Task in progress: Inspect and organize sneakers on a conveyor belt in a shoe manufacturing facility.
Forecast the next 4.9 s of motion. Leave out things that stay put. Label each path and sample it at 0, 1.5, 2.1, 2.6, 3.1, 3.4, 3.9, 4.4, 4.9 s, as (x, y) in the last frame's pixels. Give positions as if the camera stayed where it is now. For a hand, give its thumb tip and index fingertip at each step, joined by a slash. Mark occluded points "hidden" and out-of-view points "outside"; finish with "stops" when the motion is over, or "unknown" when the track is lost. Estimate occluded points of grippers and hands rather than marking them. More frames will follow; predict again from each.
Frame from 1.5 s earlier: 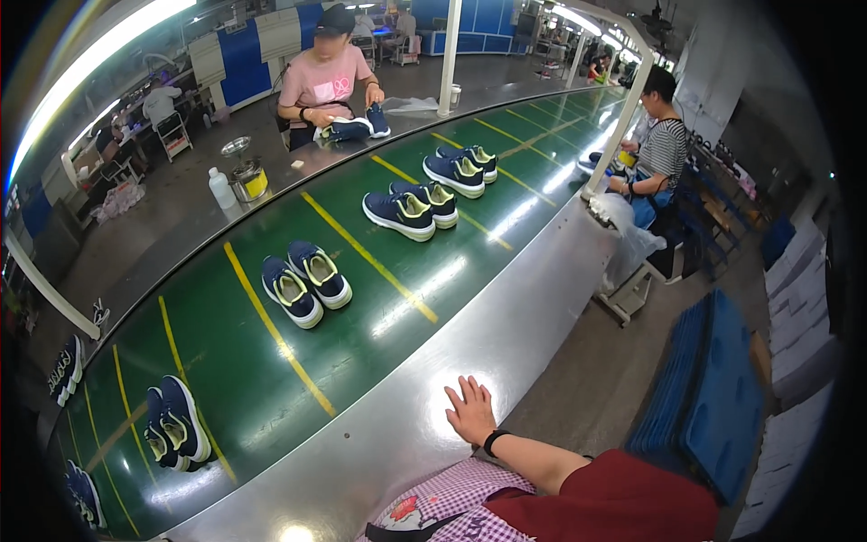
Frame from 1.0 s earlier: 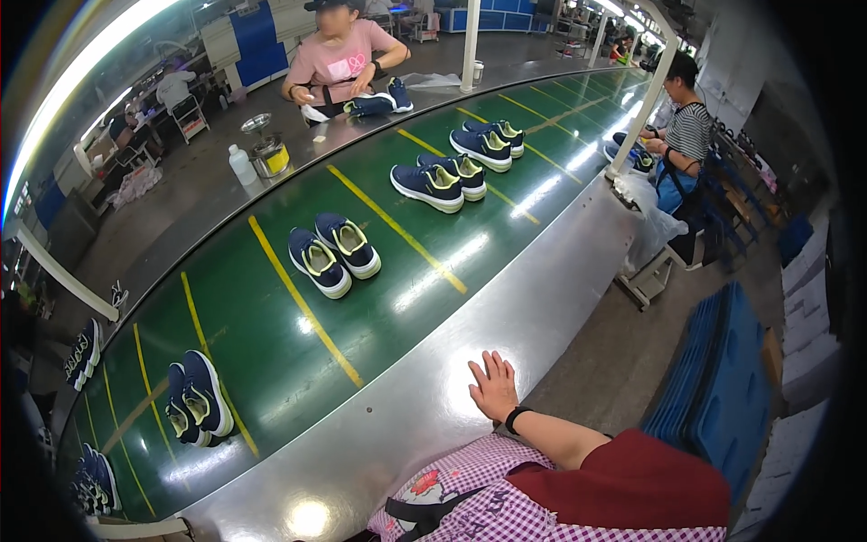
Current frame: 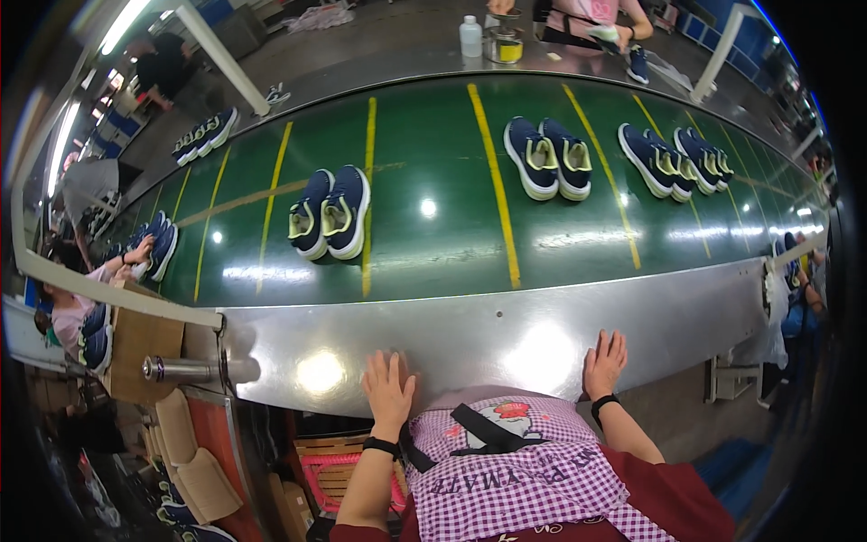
navy sneaker with lime lining: (310, 214) (310, 214) (310, 214) (310, 214) (310, 214) (333, 200) (369, 295) (373, 325) (371, 309)
navy sneaker with lime lining: (345, 211) (345, 211) (345, 211) (345, 211) (345, 211) (369, 208) (415, 287) (426, 295) (429, 300)
left hand: (415, 381)/(401, 357) (419, 376)/(403, 354) (416, 377)/(400, 355) (413, 376)/(397, 355) (357, 263)/(342, 232) (370, 256)/(360, 232) (430, 348)/(419, 328) (399, 357)/(392, 344) (393, 345)/(397, 337)
right hand: (592, 352)/(604, 332) (599, 335)/(611, 318) (595, 337)/(607, 320) (592, 336)/(604, 319) (585, 342)/(599, 325) (582, 343)/(598, 326) (487, 338)/(491, 306) (446, 358)/(435, 335) (405, 377)/(410, 372)

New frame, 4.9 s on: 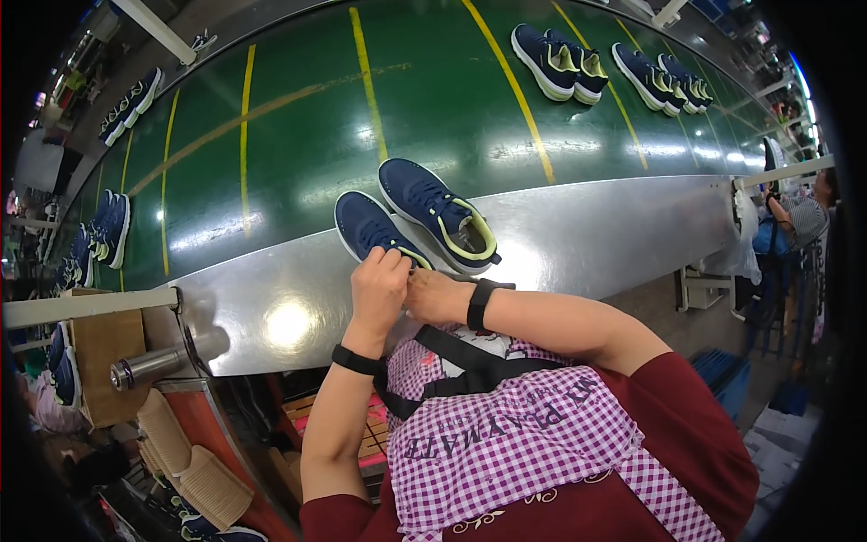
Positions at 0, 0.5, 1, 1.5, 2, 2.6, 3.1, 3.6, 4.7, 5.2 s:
navy sneaker with lime lining: (373, 232) (385, 244) (389, 252) (384, 253) (384, 255) (362, 232) (370, 239) (366, 236) (360, 249) (383, 248)
left hand: (402, 273)/(406, 262) (388, 237)/(389, 232) (397, 236)/(398, 233) (390, 236)/(388, 233) (395, 240)/(400, 235) (374, 254)/(385, 238) (401, 292)/(369, 258) (394, 279)/(389, 264) (406, 287)/(395, 268) (439, 288)/(438, 246)
right hand: (413, 310)/(417, 302) (409, 306)/(410, 297) (408, 306)/(407, 292) (406, 303)/(407, 291) (403, 309)/(405, 295) (404, 310)/(407, 298) (402, 311)/(408, 300) (406, 311)/(407, 299) (427, 293)/(414, 278) (473, 248)/(472, 220)

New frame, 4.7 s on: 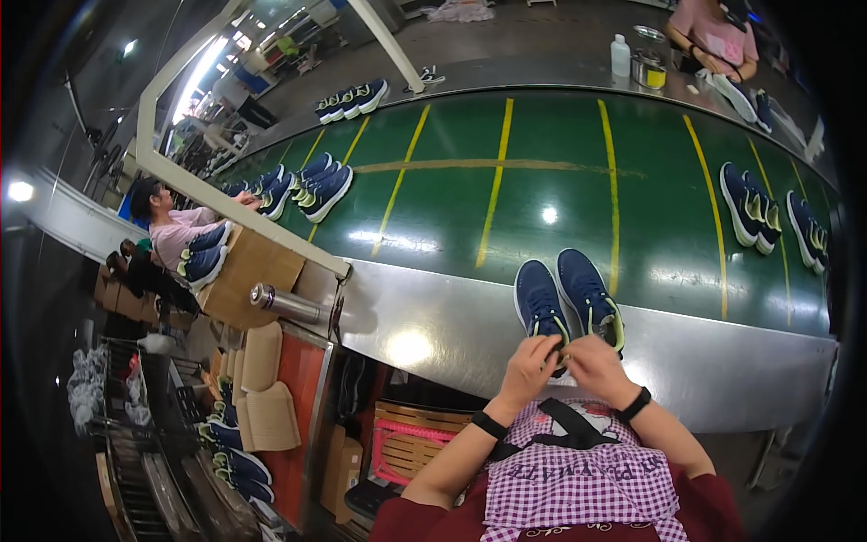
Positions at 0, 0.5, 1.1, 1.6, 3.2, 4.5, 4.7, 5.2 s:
navy sneaker with lime lining: (540, 309) (569, 314) (625, 281) (700, 156) (657, 181) stops
navy sneaker with lime lining: (591, 299) (598, 299) (658, 296) (709, 175) (688, 186) stops
left hand: (556, 356)/(556, 336) (577, 370)/(593, 335) (604, 364)/(593, 340) (671, 213)/(662, 188) (510, 370)/(488, 353) (525, 365)/(494, 346) stops
right hand: (570, 367)/(566, 351) (617, 349)/(626, 326) (650, 360)/(665, 334) (643, 363)/(659, 338) (653, 348)/(664, 321) (659, 335)/(668, 311) stops

